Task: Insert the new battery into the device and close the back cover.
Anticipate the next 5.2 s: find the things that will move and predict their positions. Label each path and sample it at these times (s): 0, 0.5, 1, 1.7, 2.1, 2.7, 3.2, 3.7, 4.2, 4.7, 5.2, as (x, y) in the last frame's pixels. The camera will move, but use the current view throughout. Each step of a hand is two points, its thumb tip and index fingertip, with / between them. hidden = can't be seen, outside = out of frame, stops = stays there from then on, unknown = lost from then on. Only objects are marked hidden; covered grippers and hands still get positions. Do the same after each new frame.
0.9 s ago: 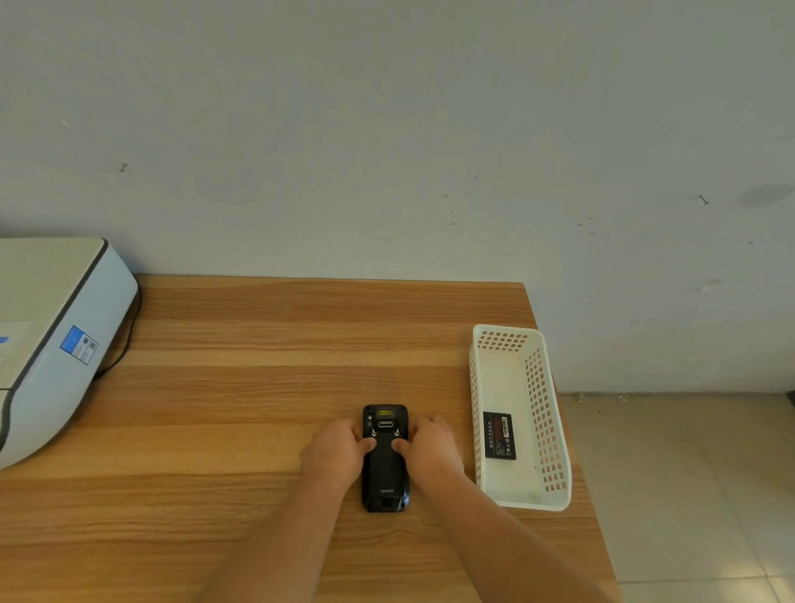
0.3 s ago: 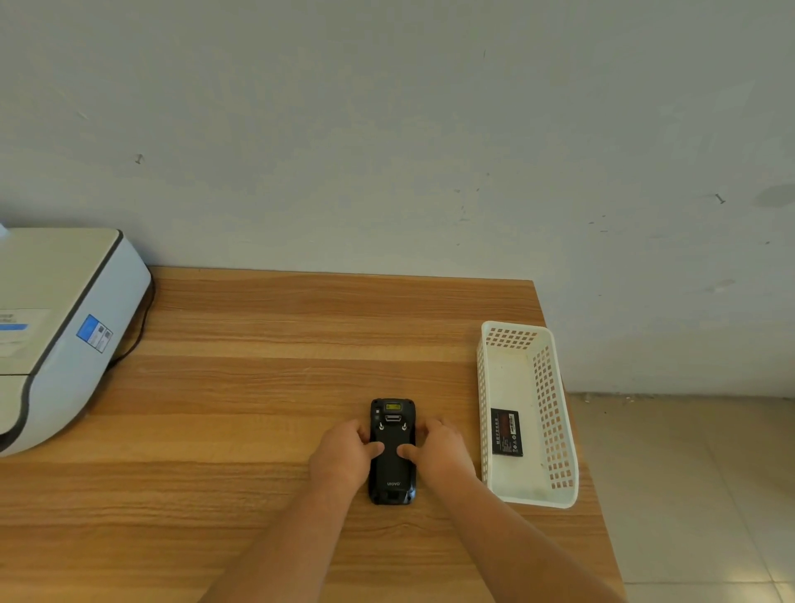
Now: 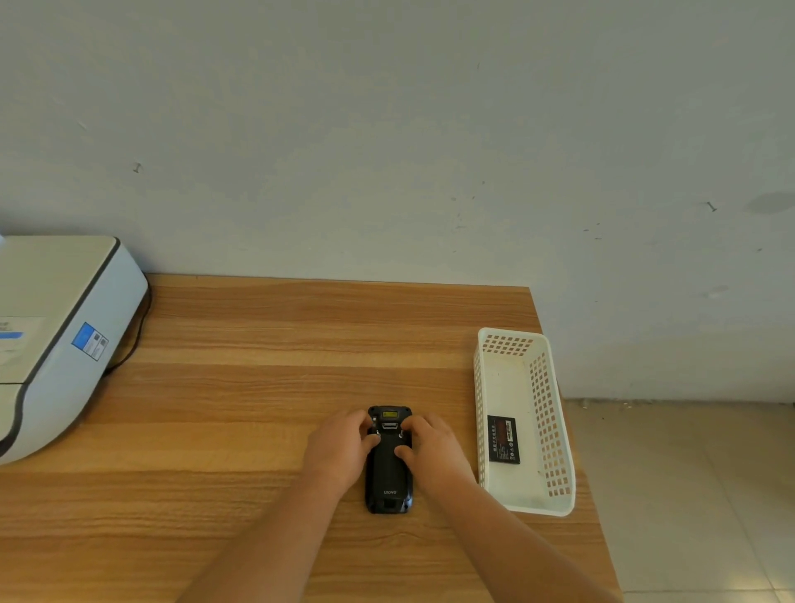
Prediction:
left hand: (379, 430)/(374, 416) (382, 433)/(385, 417) (381, 437)/(381, 422) (384, 438)/(390, 418) (381, 438)/(389, 417) (378, 436)/(390, 417) (378, 436)/(387, 420) (380, 442)/(388, 412) (382, 441)/(384, 416) stops

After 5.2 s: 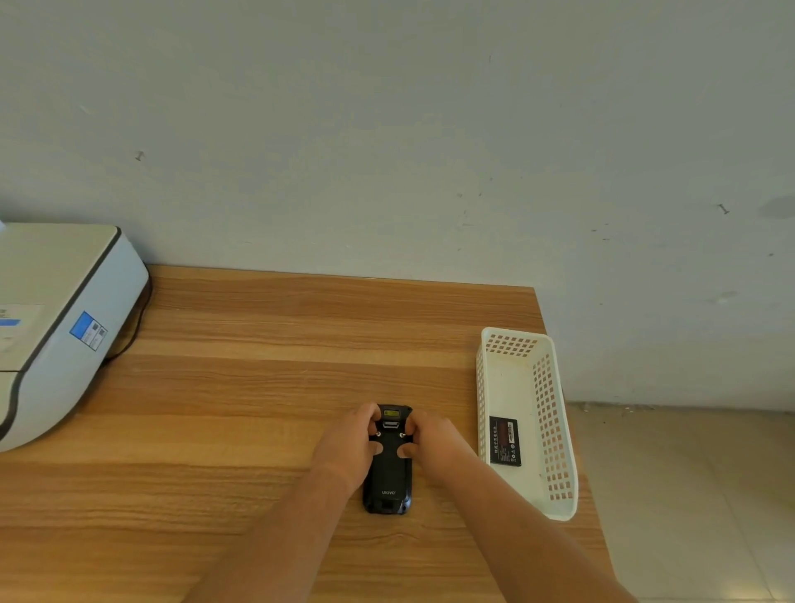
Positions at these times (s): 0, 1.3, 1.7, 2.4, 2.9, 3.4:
left hand: (379, 440)/(383, 416) (377, 432)/(365, 433) (379, 433)/(366, 433) (380, 485)/(367, 450) (372, 493)/(363, 470) (378, 438)/(353, 465)
right hand: (401, 448)/(406, 432) (399, 437)/(414, 437) (398, 438)/(413, 438) (395, 476)/(416, 472) (399, 495)/(415, 476) (399, 441)/(415, 446)

